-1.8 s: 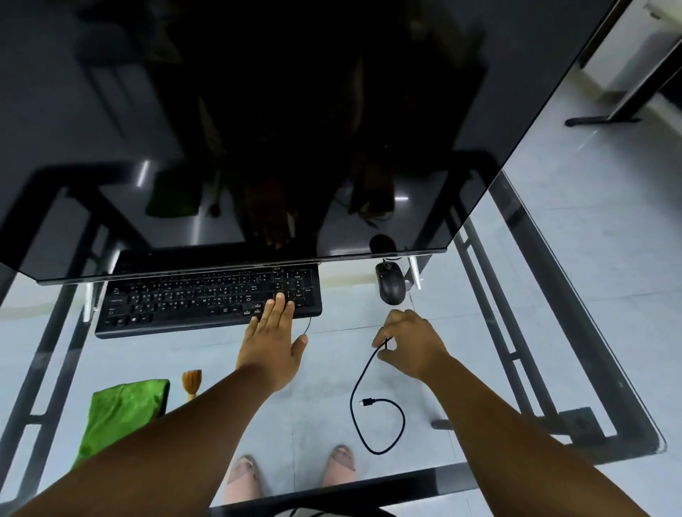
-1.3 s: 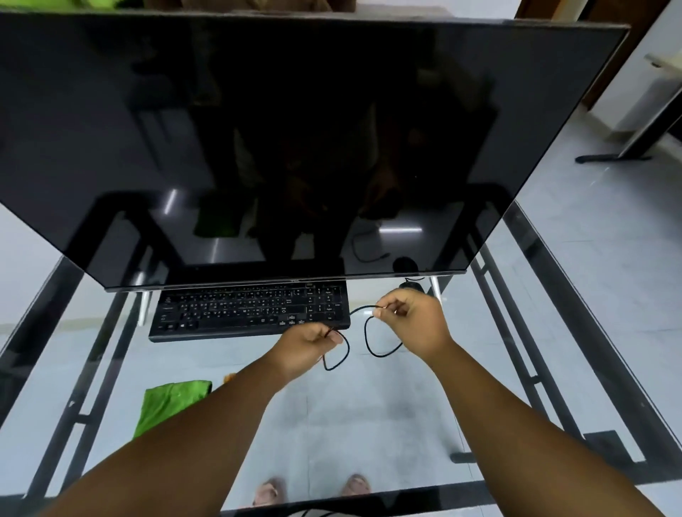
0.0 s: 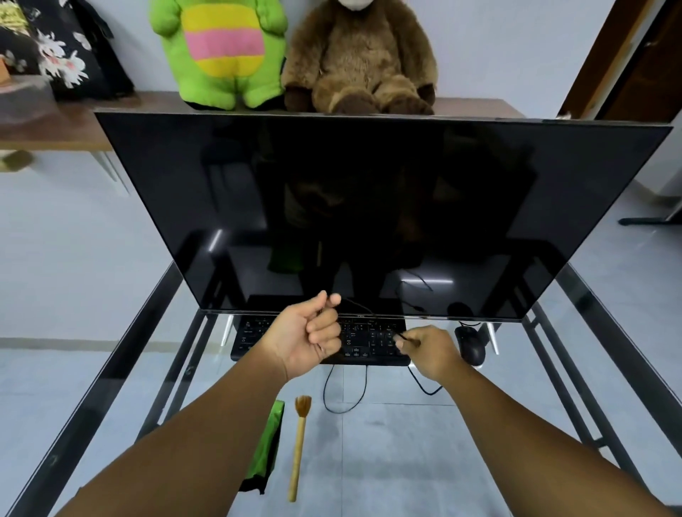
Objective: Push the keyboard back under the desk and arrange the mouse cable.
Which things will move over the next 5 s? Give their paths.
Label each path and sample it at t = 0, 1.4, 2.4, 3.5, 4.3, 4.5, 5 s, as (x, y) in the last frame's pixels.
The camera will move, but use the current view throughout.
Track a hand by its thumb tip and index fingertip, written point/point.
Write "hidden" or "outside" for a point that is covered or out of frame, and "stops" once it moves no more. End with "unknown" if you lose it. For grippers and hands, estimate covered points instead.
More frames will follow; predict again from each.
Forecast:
black USB cable: (378, 323) (388, 320) (369, 337) (348, 312) (365, 296) (373, 296) (380, 300)
left hand: (329, 295)/(340, 302) (359, 326)/(378, 340) (311, 306)/(300, 307) (321, 284)/(337, 284) (338, 295)/(350, 294) (349, 298)/(363, 298) (357, 300)/(370, 303)
right hand: (396, 342)/(397, 352) (392, 295)/(402, 301) (392, 342)/(389, 357) (380, 339)/(379, 348) (390, 326)/(389, 326) (394, 310)/(396, 311) (400, 307)/(398, 300)

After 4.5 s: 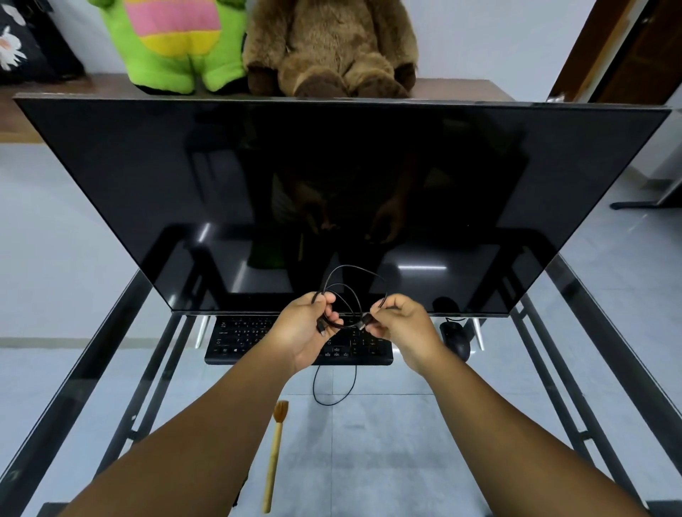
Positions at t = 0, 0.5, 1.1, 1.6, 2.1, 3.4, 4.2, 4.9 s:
black USB cable: (347, 298) (355, 303) (357, 304) (357, 313) (358, 309) (357, 295) (359, 297) (409, 324)
left hand: (323, 299)/(337, 300) (331, 302)/(345, 305) (335, 300)/(351, 307) (342, 308)/(351, 312) (342, 309)/(349, 309) (347, 299)/(349, 299) (351, 306)/(353, 305) (369, 331)/(369, 320)
right hand: (372, 311)/(374, 312) (378, 307)/(376, 300) (378, 306)/(375, 297) (380, 317)/(371, 322) (384, 293)/(369, 314) (366, 302)/(369, 312) (378, 310)/(381, 305) (423, 323)/(424, 330)

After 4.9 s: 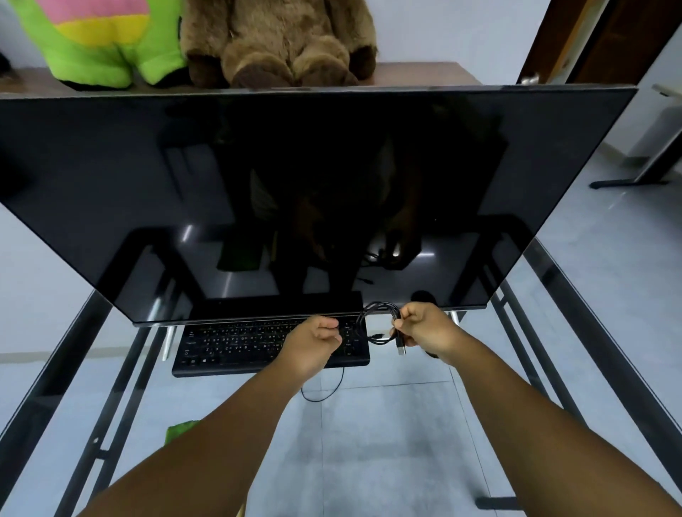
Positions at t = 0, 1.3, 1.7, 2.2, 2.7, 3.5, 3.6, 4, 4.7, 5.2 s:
black USB cable: (382, 323) (385, 343) (387, 337) (386, 333) (385, 335) (385, 335) (385, 335) (385, 335) hidden hidden
green cloth: (179, 432) (179, 432) (179, 432) (179, 432) (179, 432) (166, 477) (166, 473) (135, 430) outside outside
wooden-handled brush: (248, 450) (248, 450) (248, 450) (248, 450) (248, 450) (260, 451) (263, 437) (255, 355) (31, 134) outside
left hand: (339, 335)/(339, 322) (329, 364)/(312, 330) (327, 366)/(312, 331) (319, 367)/(306, 332) (234, 398)/(219, 363) (187, 445)/(168, 449) (188, 436)/(172, 441) (171, 378)/(159, 380) outside outside
right hand: (396, 321)/(397, 329) (378, 369)/(400, 343) (400, 351)/(402, 333) (408, 348)/(399, 330) (320, 381)/(324, 352) (246, 446)/(256, 453) (246, 431)/(259, 437) (237, 364)/(251, 358) outside outside

